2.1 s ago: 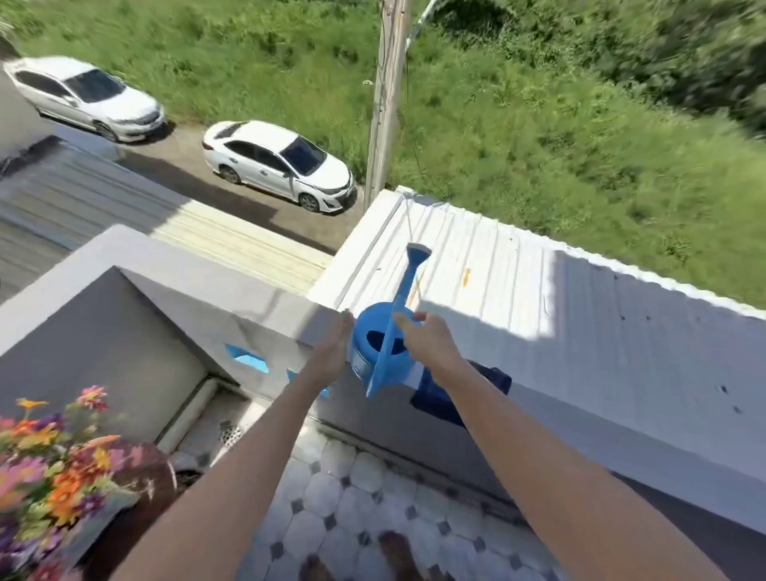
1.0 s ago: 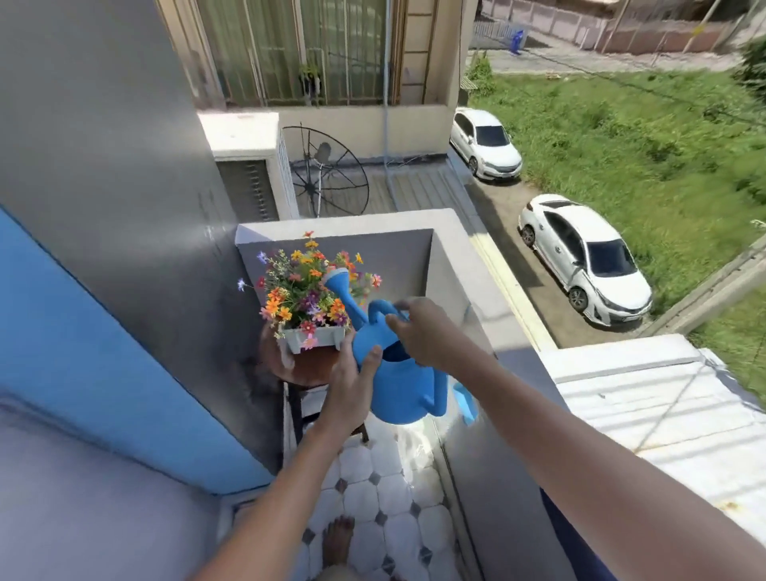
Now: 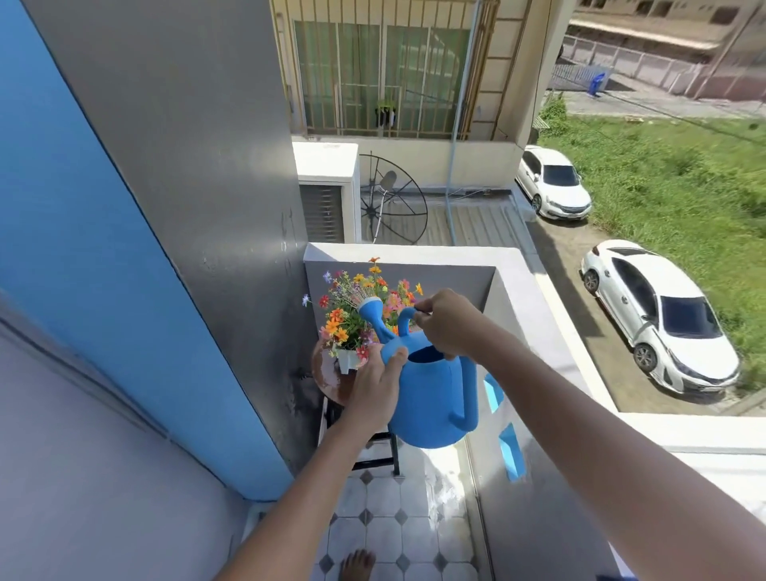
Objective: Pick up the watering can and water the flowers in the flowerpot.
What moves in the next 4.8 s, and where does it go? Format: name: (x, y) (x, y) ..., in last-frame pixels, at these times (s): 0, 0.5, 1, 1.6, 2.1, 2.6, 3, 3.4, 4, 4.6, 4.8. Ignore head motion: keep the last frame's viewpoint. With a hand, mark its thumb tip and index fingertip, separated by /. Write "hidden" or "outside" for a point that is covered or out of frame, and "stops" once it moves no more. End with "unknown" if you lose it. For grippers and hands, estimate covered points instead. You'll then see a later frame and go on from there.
blue watering can: (426, 391) (478, 395) (474, 405) (424, 425) (478, 436) (487, 410) (453, 372) (425, 359) (437, 352) (449, 356) (439, 350)
left hand: (403, 344)/(402, 348) (458, 344)/(452, 356) (453, 359)/(447, 367) (400, 378)/(391, 373) (455, 388)/(449, 389) (473, 360)/(463, 364) (437, 322)/(432, 333) (403, 311)/(402, 322) (419, 305)/(417, 316) (438, 320)/(431, 320) (436, 317)/(432, 312)
right hand: (430, 322)/(422, 320) (481, 315)/(472, 324) (471, 323)/(463, 330) (416, 337)/(411, 347) (474, 348)/(466, 357) (492, 326)/(483, 336) (453, 291)/(448, 299) (415, 279)/(416, 289) (436, 273)/(430, 278) (450, 291)/(450, 306) (451, 292)/(446, 317)

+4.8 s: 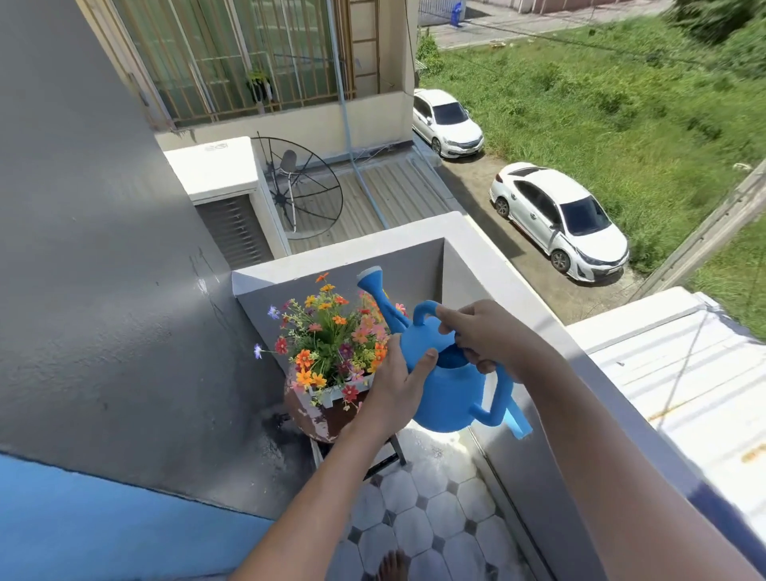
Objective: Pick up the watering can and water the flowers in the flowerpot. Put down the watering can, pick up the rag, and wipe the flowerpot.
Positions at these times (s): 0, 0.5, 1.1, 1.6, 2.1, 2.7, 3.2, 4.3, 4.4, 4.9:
blue watering can: (443, 374) (541, 379) (649, 384) (636, 382) (633, 389) stops
dark blue rag: (728, 521) (728, 521) (728, 521) (728, 521) (728, 521) (728, 521) outside (562, 430) (521, 427) (448, 395)
left hand: (435, 347)/(422, 335) (555, 347)/(550, 345) (643, 350)/(653, 356) (633, 347)/(635, 348) (708, 334)/(704, 322) (748, 544)/(706, 502) (764, 553)/(761, 559) (561, 420)/(563, 405) (518, 414)/(514, 401) (369, 381)/(375, 384)
right hand: (442, 310)/(442, 338) (580, 336)/(568, 353) (676, 359)/(665, 365) (662, 357)/(638, 363) (724, 411)/(712, 409) outside outside (581, 435)/(569, 421) (533, 429)/(530, 417) (452, 389)/(455, 385)

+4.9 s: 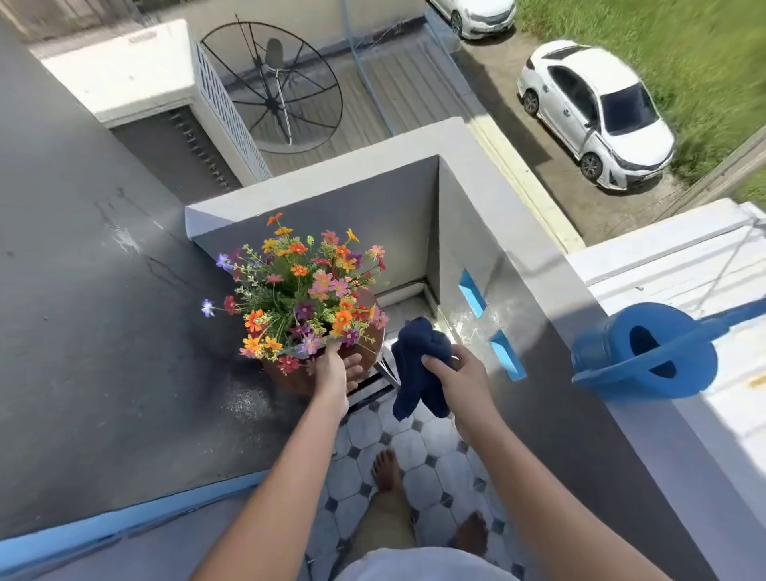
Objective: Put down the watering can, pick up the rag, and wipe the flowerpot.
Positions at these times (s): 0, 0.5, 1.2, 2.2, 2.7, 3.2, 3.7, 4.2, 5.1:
dark blue rag: (420, 365) (408, 342) (432, 269) (423, 206) (403, 249) (442, 162) (391, 219) (413, 204) (448, 173)
white flowerpot with colorful flowers: (302, 302) (307, 308) (302, 275) (294, 194) (284, 172) (301, 165) (278, 164) (295, 165) (308, 181)
left hand: (334, 344)/(343, 346) (333, 333)/(339, 340) (296, 344)/(301, 347) (346, 252)/(361, 251) (337, 230)/(353, 227) (343, 231)/(358, 234) (333, 233)/(347, 226) (337, 243)/(363, 235) unknown
right hand: (426, 358)/(431, 352) (416, 333)/(423, 332) (432, 275)/(442, 256) (418, 170)/(421, 161) (392, 249)/(399, 225) (445, 136)/(447, 114) (394, 196)/(402, 169) (428, 146)/(420, 156) (460, 103)/(445, 111)

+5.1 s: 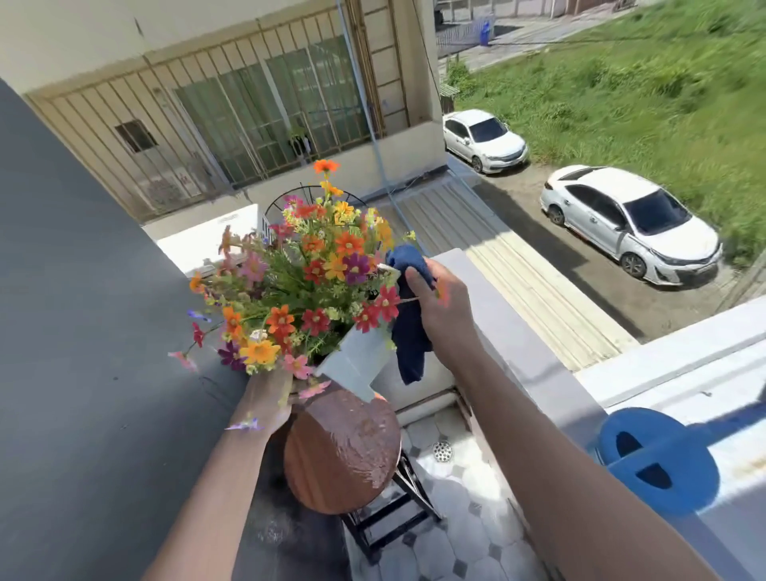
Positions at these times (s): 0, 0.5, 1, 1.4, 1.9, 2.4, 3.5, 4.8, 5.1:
dark blue rag: (409, 309) (430, 368) (392, 362) (372, 374) (404, 327) (379, 348) (361, 364) (363, 344) (390, 305)
white flowerpot with colorful flowers: (328, 311) (334, 318) (337, 291) (319, 291) (306, 292) (288, 293) (274, 285) (274, 270) (283, 275)
right hand: (409, 265)/(401, 270) (388, 322)/(397, 317) (387, 308)/(404, 307) (361, 323)/(380, 307) (400, 275)/(406, 259) (371, 346)/(374, 325) (349, 360)/(355, 335) (351, 340)/(356, 320) (389, 277)/(394, 261)

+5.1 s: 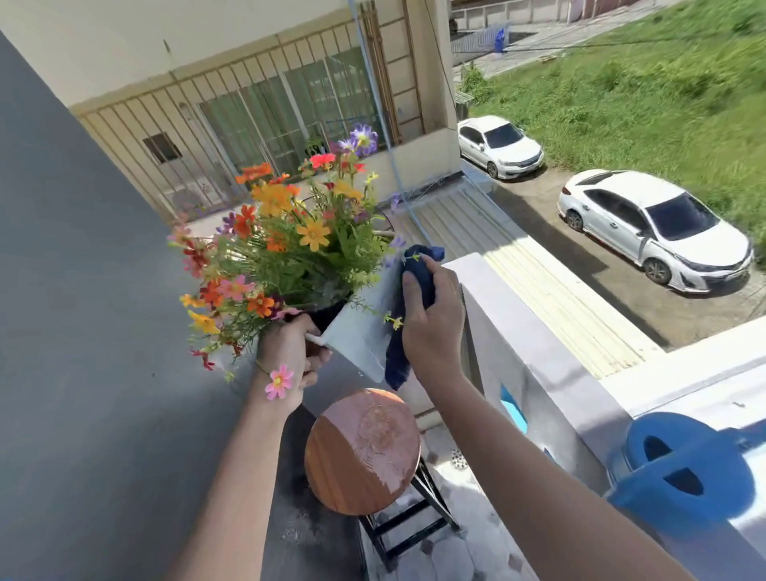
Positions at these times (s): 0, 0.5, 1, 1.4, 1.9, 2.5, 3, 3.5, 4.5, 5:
dark blue rag: (410, 305) (438, 330) (435, 350) (407, 357) (374, 370) (379, 333) (378, 368) (410, 307) (393, 338) (372, 365)
white flowerpot with colorful flowers: (309, 276) (333, 285) (335, 302) (347, 285) (323, 290) (307, 296) (292, 291) (306, 298) (274, 315) (283, 341)
left hand: (318, 332)/(322, 337) (303, 344)/(295, 341) (295, 349)/(278, 353) (274, 308)/(304, 336) (349, 335)/(363, 355) (315, 359)/(328, 359) (300, 352)/(314, 355) (319, 365)/(325, 368) (247, 388)/(257, 402) (243, 384)/(251, 387)
right hand: (409, 278)/(415, 262) (401, 267)/(417, 283) (400, 299)/(411, 306) (412, 305)/(416, 311) (375, 320)/(392, 328) (382, 296)/(376, 291) (377, 345)/(380, 319) (413, 280)/(419, 258) (372, 282)/(362, 295) (353, 327)/(349, 335)

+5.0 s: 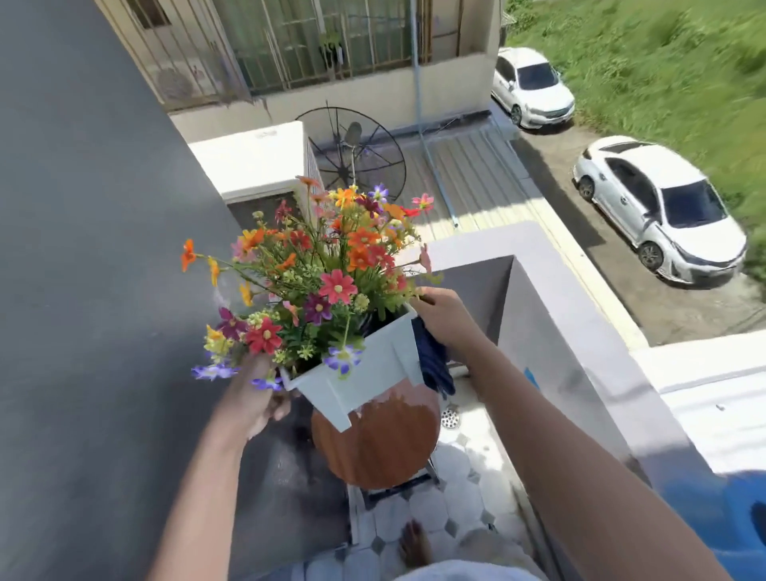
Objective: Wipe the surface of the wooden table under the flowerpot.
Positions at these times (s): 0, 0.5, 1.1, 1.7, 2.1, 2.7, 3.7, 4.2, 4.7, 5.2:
dark blue rag: (433, 357) (410, 369) (333, 392) (394, 376) (334, 442) (412, 393) (359, 445) (359, 402) (378, 372) (357, 385)
white flowerpot with colorful flowers: (329, 311) (299, 272) (291, 281) (291, 294) (295, 307) (304, 301) (297, 296) stops
left hand: (274, 360)/(287, 368) (295, 338)/(300, 334) (286, 316)/(296, 317) (281, 331)/(291, 328) (289, 349)/(296, 344) (303, 343)/(305, 339) (287, 329)/(296, 327) (290, 327)/(295, 324) (282, 330)/(290, 328) (293, 329)/(293, 326)
right hand: (411, 303)/(412, 317) (414, 340)/(408, 341) (329, 407)/(331, 386) (394, 379)/(395, 364) (337, 463)/(331, 439) (410, 406)/(411, 386) (372, 473)/(360, 449) (359, 417)/(357, 396) (373, 371)/(377, 356) (353, 384)/(353, 368)

